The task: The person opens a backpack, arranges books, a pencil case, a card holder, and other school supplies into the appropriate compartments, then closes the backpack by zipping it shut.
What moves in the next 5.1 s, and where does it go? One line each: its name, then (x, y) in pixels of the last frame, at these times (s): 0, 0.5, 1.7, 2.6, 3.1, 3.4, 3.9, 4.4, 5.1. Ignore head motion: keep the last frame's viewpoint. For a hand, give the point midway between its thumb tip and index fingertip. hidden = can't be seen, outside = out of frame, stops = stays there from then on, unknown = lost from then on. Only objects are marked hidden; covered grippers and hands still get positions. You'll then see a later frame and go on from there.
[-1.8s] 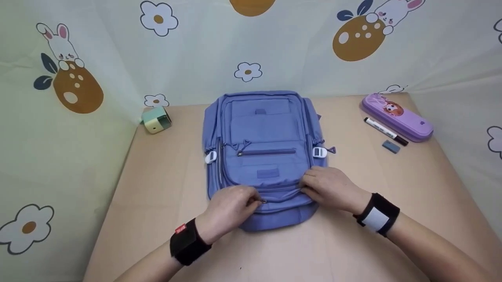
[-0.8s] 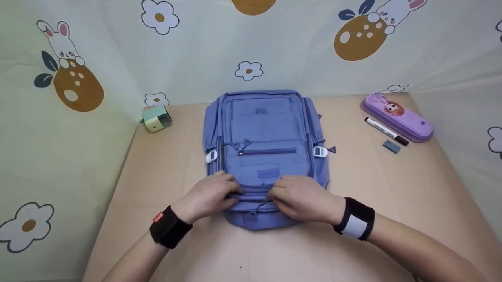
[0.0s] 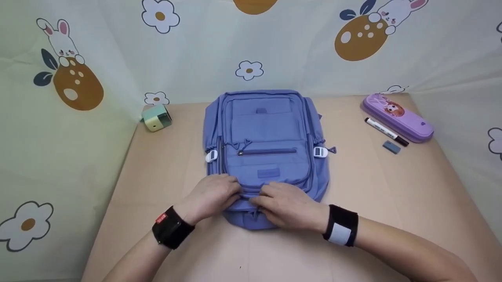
left hand: (234, 198) (236, 196) (276, 196) (271, 196) (272, 197) (278, 196) (295, 188) stops
right hand: (255, 209) (275, 202) (297, 197) (314, 187) (314, 184) (315, 185) (315, 180) (317, 165) (319, 163)

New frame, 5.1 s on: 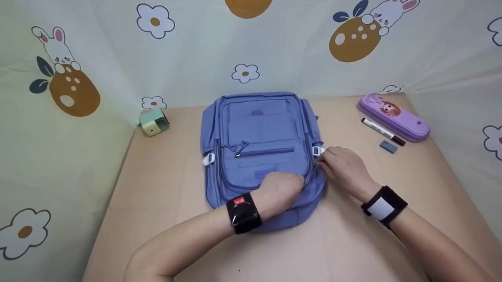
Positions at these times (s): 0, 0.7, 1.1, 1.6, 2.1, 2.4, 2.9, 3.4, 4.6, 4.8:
left hand: (290, 192) (291, 189) (292, 192) (292, 193) (292, 197) (292, 193) (291, 189) (233, 164) (224, 134) (223, 137)
right hand: (316, 165) (315, 161) (316, 159) (312, 138) (309, 136) (307, 164) (300, 167) (305, 141) (367, 130) (377, 135)

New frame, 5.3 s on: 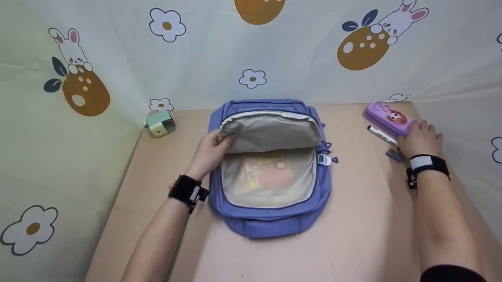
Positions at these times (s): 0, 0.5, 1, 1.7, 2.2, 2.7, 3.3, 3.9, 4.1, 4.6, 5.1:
purple cartoon pencil case: (395, 121) (397, 123) (401, 99) (297, 155) (264, 168) (261, 158) (266, 159) stops
left hand: (231, 140) (231, 141) (231, 140) (229, 140) (227, 136) (228, 135) (228, 136) (226, 140) (230, 140) (206, 137) (168, 130)
right hand: (405, 132) (408, 135) (415, 114) (320, 152) (283, 168) (278, 161) (296, 151) (301, 129) stops

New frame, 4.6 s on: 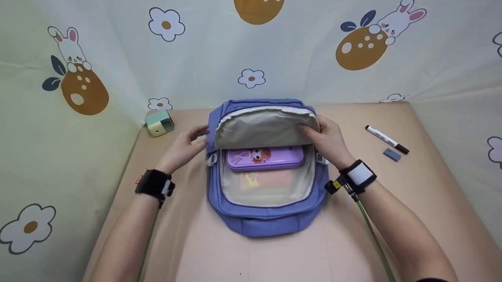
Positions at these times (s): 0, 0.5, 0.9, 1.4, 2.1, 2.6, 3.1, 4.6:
mint green pencil sharpener: (160, 123) (160, 123) (162, 119) (162, 119) (174, 129) (174, 133) (185, 150) (247, 185)
left hand: (205, 136) (167, 129) (156, 125) (160, 126) (171, 132) (167, 135) (178, 152) (244, 190)

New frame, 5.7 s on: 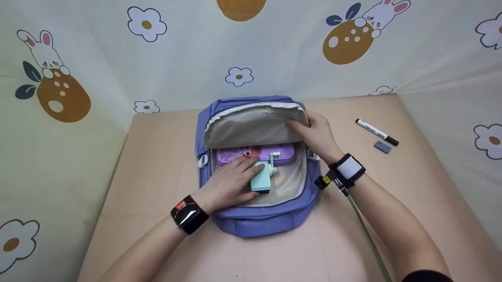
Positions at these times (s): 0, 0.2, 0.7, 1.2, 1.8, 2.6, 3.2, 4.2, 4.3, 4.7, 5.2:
mint green pencil sharpener: (260, 176) (259, 169) (260, 162) (258, 163) hidden hidden hidden hidden hidden hidden hidden
left hand: (258, 182) (257, 174) (256, 166) (244, 148) (243, 182) (247, 210) (293, 166) (287, 168) stops
right hand: (285, 121) (286, 120) (286, 119) (290, 129) (294, 166) (285, 202) (285, 205) (302, 138) (303, 138) (308, 147) (309, 160)

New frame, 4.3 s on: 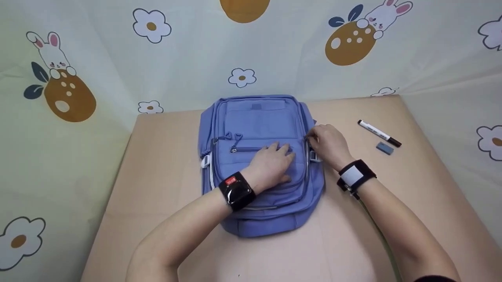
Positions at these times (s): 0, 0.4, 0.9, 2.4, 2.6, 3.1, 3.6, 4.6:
left hand: (289, 169) (289, 168) (291, 168) (278, 174) (280, 175) (281, 198) (281, 199) (248, 202)
right hand: (305, 139) (310, 147) (311, 161) (316, 178) (315, 182) (314, 180) (313, 187) (308, 202)

